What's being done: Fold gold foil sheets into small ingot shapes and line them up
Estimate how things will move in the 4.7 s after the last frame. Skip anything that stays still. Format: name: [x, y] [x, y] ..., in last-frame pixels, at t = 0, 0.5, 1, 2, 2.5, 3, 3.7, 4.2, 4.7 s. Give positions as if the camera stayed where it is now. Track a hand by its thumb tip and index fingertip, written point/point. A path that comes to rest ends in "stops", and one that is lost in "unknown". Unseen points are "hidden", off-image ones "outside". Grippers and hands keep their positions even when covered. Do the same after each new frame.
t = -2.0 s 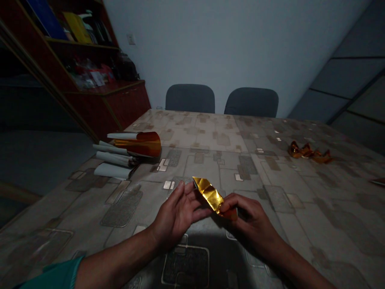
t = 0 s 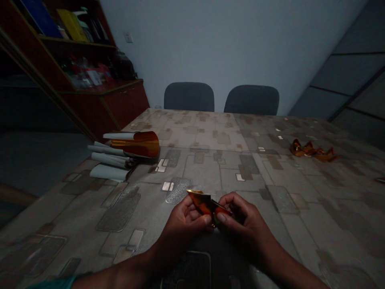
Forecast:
folded gold foil sheet: [209, 208] [205, 206] [208, 207] [209, 205] [215, 213] [216, 215] [211, 215] [216, 230] [218, 236]
left hand: [215, 217]/[210, 204] [211, 210]/[207, 203] [210, 206]/[212, 202] [208, 207]/[206, 205] [206, 203]/[205, 200] [206, 203]/[205, 201] [206, 202]/[203, 203] [217, 214]/[210, 214] [217, 218]/[208, 217]
right hand: [218, 217]/[220, 215] [218, 220]/[217, 222] [220, 211]/[223, 217] [221, 214]/[224, 218] [232, 198]/[220, 202] [227, 203]/[217, 206] [226, 213]/[218, 213] [215, 220]/[214, 216] [217, 218]/[219, 218]

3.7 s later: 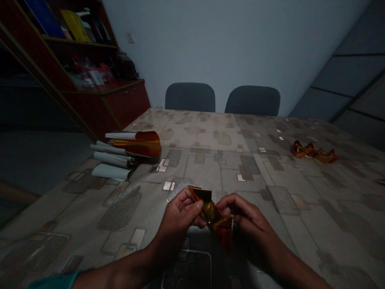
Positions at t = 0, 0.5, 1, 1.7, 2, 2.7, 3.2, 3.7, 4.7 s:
folded gold foil sheet: [212, 214] [217, 229] [219, 236] [222, 235] [222, 234] [221, 233] [217, 230] [209, 216] [210, 206]
left hand: [207, 202]/[204, 202] [218, 214]/[211, 213] [218, 218]/[209, 216] [217, 221]/[212, 222] [217, 219]/[211, 219] [218, 219]/[213, 214] [217, 217]/[211, 215] [208, 202]/[201, 203] [209, 208]/[207, 205]
right hand: [227, 213]/[219, 213] [216, 219]/[215, 216] [218, 218]/[220, 218] [223, 216]/[218, 225] [224, 214]/[217, 225] [218, 215]/[216, 210] [223, 210]/[220, 201] [225, 230]/[216, 225] [220, 216]/[228, 228]

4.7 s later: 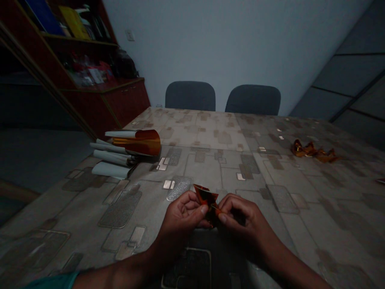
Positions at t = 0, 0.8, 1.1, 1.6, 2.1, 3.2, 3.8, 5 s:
folded gold foil sheet: [210, 205] [209, 206] [210, 206] [211, 207] [208, 206] [209, 202] [210, 201] [233, 235]
left hand: [209, 206]/[207, 204] [209, 204]/[207, 205] [209, 205]/[207, 207] [212, 208]/[209, 209] [209, 202]/[205, 201] [210, 204]/[201, 204] [209, 202]/[204, 206] [223, 231]/[223, 236]
right hand: [219, 215]/[228, 226] [220, 213]/[226, 226] [221, 212]/[229, 220] [217, 220]/[226, 226] [214, 218]/[221, 220] [219, 211]/[218, 194] [219, 209]/[219, 189] [223, 218]/[228, 221]

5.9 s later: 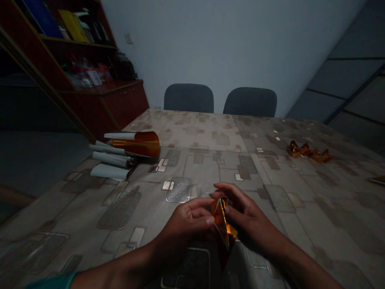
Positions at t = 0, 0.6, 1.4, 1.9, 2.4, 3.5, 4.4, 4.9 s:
folded gold foil sheet: [224, 227] [211, 210] [213, 209] [214, 210] [214, 210] [215, 210] [215, 218] [214, 221]
left hand: [218, 219]/[217, 205] [215, 216]/[206, 212] [215, 213]/[209, 214] [213, 210]/[207, 217] [212, 209]/[205, 216] [213, 211]/[209, 203] [213, 221]/[209, 220] [206, 218]/[212, 228]
right hand: [221, 206]/[214, 188] [219, 223]/[219, 228] [218, 213]/[225, 222] [215, 219]/[222, 222] [220, 218]/[221, 208] [220, 217]/[226, 220] [218, 219]/[219, 225] [221, 215]/[226, 230]

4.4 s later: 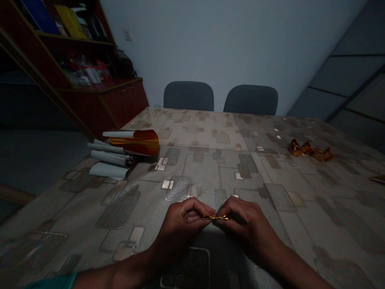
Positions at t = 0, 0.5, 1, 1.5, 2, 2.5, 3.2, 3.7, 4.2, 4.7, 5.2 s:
folded gold foil sheet: [215, 218] [214, 221] [215, 221] [215, 215] [214, 210] [215, 206] [214, 209] [214, 210] [215, 212] stops
left hand: [213, 221]/[209, 219] [206, 217]/[212, 227] [206, 218]/[209, 226] [211, 217]/[206, 214] [211, 215]/[202, 206] [212, 211]/[205, 203] [212, 210]/[203, 207] [213, 211]/[203, 208] [215, 220]/[205, 212] [210, 208]/[205, 210] [209, 207]/[210, 212]
right hand: [218, 219]/[219, 225] [221, 214]/[226, 230] [221, 215]/[226, 229] [217, 217]/[225, 221] [221, 221]/[221, 212] [221, 208]/[224, 209] [218, 212]/[223, 214] [218, 216]/[220, 214] [218, 218]/[220, 219] [218, 214]/[225, 214] [220, 216]/[225, 216]

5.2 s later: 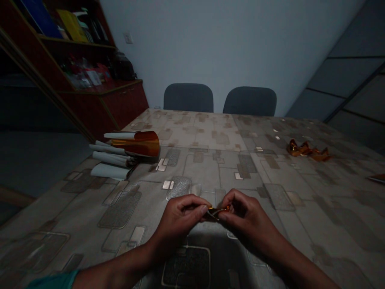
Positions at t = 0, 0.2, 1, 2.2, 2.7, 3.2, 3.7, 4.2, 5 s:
folded gold foil sheet: [215, 214] [213, 214] [213, 207] [213, 206] [214, 209] [217, 216] [219, 221] [222, 226] [221, 227]
left hand: [209, 206]/[210, 211] [207, 204]/[207, 211] [210, 208]/[205, 202] [208, 203]/[204, 206] [209, 205]/[205, 206] [213, 215]/[209, 214] [214, 219]/[209, 217] [217, 225]/[212, 223] [217, 223]/[212, 217]
right hand: [220, 215]/[225, 215] [218, 216]/[224, 215] [219, 208]/[224, 211] [226, 208]/[217, 212] [228, 205]/[216, 213] [223, 215]/[217, 220] [223, 223]/[217, 220] [222, 225]/[220, 226] [222, 243]/[219, 218]

